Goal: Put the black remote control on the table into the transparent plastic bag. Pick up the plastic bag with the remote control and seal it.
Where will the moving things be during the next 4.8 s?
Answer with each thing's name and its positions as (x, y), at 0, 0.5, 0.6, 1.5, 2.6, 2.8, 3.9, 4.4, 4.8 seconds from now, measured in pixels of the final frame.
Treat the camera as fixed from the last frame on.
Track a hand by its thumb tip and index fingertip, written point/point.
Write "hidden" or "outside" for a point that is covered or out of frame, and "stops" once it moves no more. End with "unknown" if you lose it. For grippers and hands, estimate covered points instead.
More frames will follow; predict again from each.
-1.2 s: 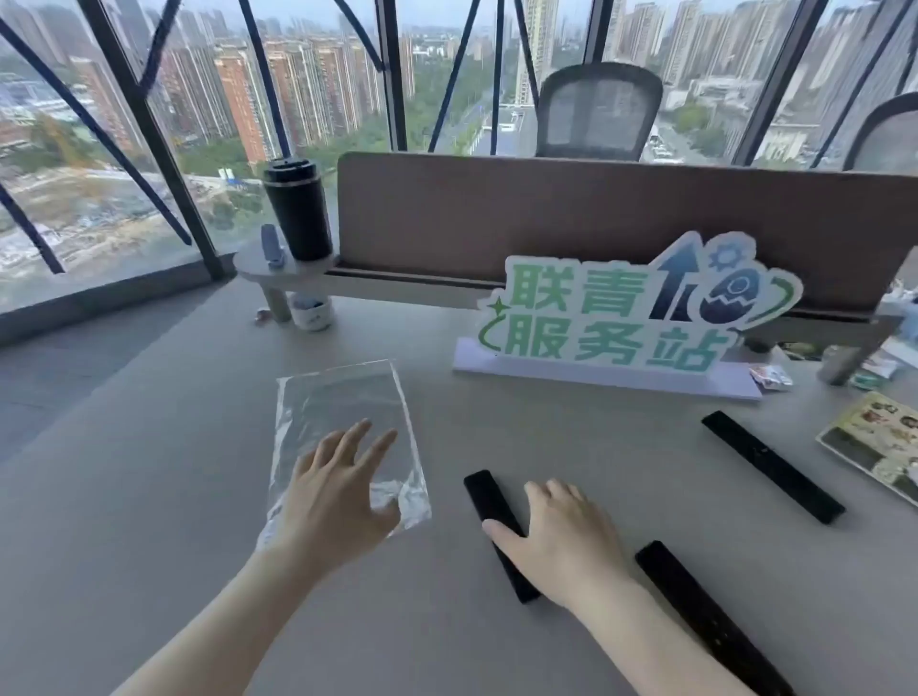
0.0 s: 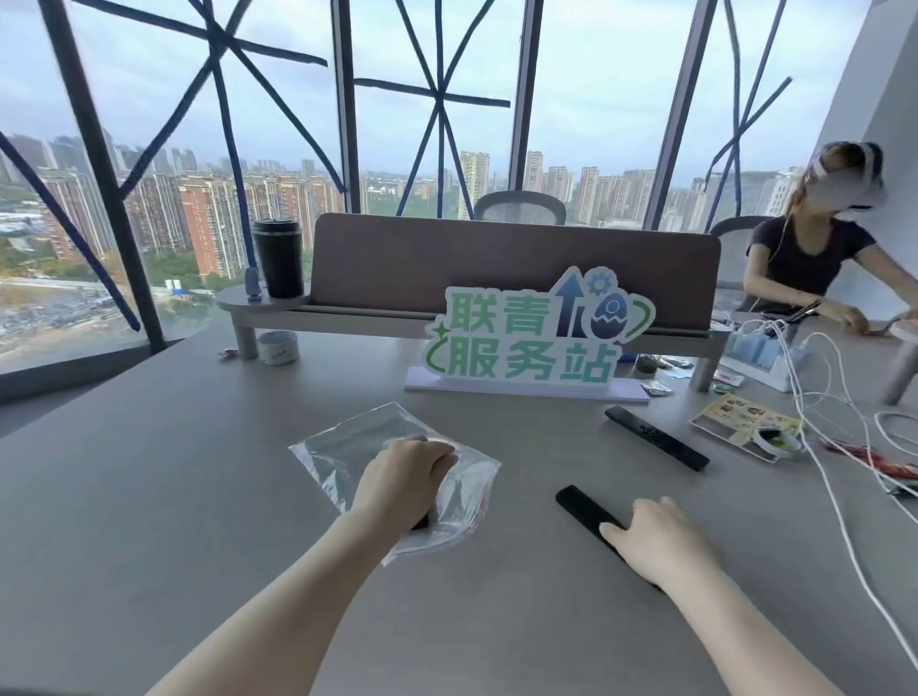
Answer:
transparent plastic zip bag: (394, 474) (414, 484) (417, 483) (424, 473) (396, 497) (402, 478) (553, 496) (571, 481) (553, 483)
black remote control: (420, 514) (420, 514) (420, 514) (420, 514) (420, 514) (344, 470) (482, 535) (483, 498) (473, 502)
black remote control: (605, 528) (525, 544) (496, 524) (466, 519) (466, 519) (473, 522) (537, 556) (538, 528) (530, 535)
black remote control: (656, 438) (656, 438) (656, 438) (661, 456) (440, 529) (426, 511) (569, 602) (552, 580) (537, 590)
left hand: (450, 451)/(448, 462) (483, 453)/(476, 465) (486, 453)/(487, 458) (489, 447)/(494, 453) (382, 560)/(407, 494) (350, 528)/(383, 464) (453, 351)/(455, 357) (509, 329)/(510, 340) (497, 319)/(500, 332)
right hand: (610, 522)/(634, 530) (548, 526)/(552, 551) (512, 510)/(503, 525) (673, 472)/(678, 483) (482, 503)/(470, 482) (506, 475)/(477, 465) (646, 296)/(640, 289) (530, 320)/(530, 329) (516, 321)/(523, 338)

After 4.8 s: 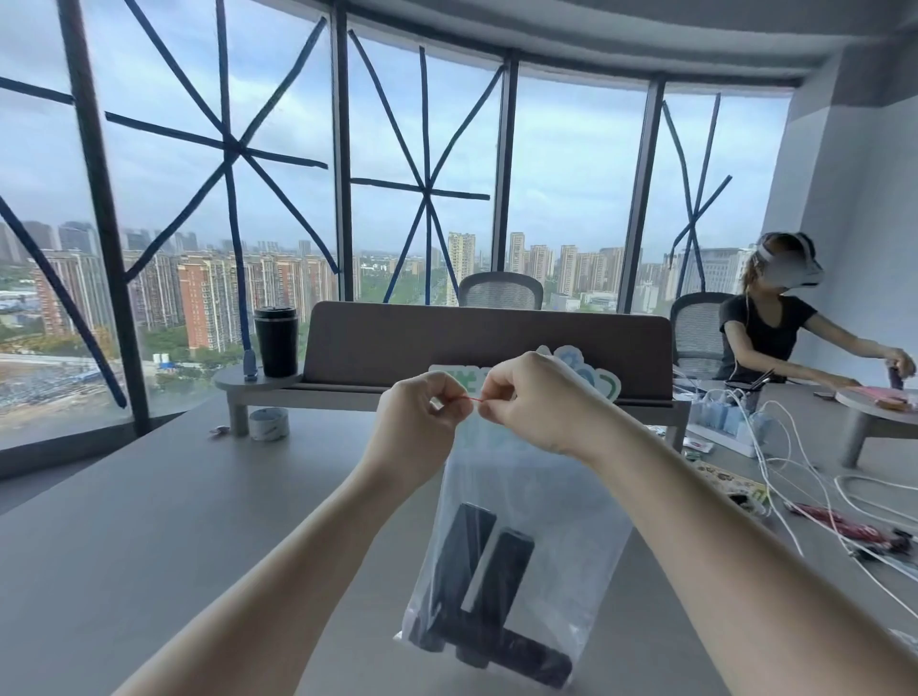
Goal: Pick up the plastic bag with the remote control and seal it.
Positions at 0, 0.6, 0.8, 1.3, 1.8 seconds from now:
transparent plastic zip bag: (514, 545) (436, 505) (423, 508) (363, 487) (316, 484)
black remote control: (452, 574) (374, 539) (361, 544) (319, 517) (299, 481)
black remote control: (495, 596) (417, 557) (400, 563) (352, 526) (322, 478)
black remote control: (501, 647) (417, 605) (402, 614) (358, 567) hidden
left hand: (464, 401)/(467, 412) (358, 377)/(365, 385) (336, 379)/(345, 384) (290, 380)/(298, 377) (235, 490)/(243, 487)
right hand: (479, 403)/(486, 417) (525, 413)/(528, 426) (513, 408)/(525, 428) (426, 372)/(439, 388) (355, 506)/(367, 513)

